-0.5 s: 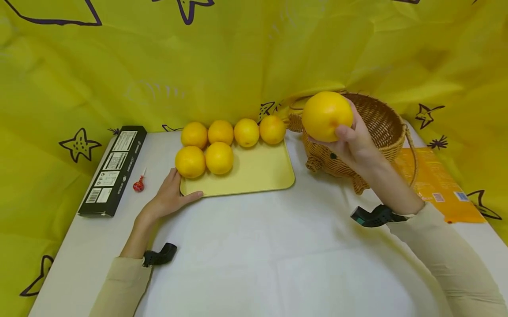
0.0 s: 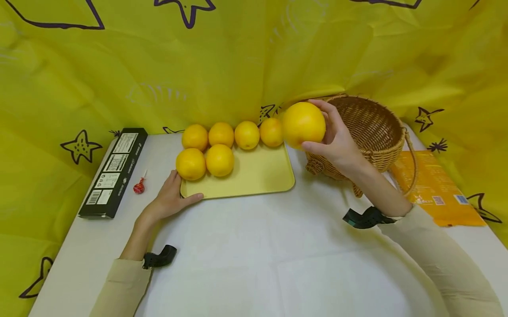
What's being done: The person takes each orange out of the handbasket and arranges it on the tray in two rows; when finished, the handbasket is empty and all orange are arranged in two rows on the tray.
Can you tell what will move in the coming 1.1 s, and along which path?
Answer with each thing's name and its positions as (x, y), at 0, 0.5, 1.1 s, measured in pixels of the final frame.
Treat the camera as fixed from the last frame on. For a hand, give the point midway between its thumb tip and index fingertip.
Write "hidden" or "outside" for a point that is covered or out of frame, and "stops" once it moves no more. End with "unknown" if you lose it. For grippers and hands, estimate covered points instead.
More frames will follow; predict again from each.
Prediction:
orange: (304, 125) (279, 137) hidden
right hand: (310, 123) (282, 135) unknown

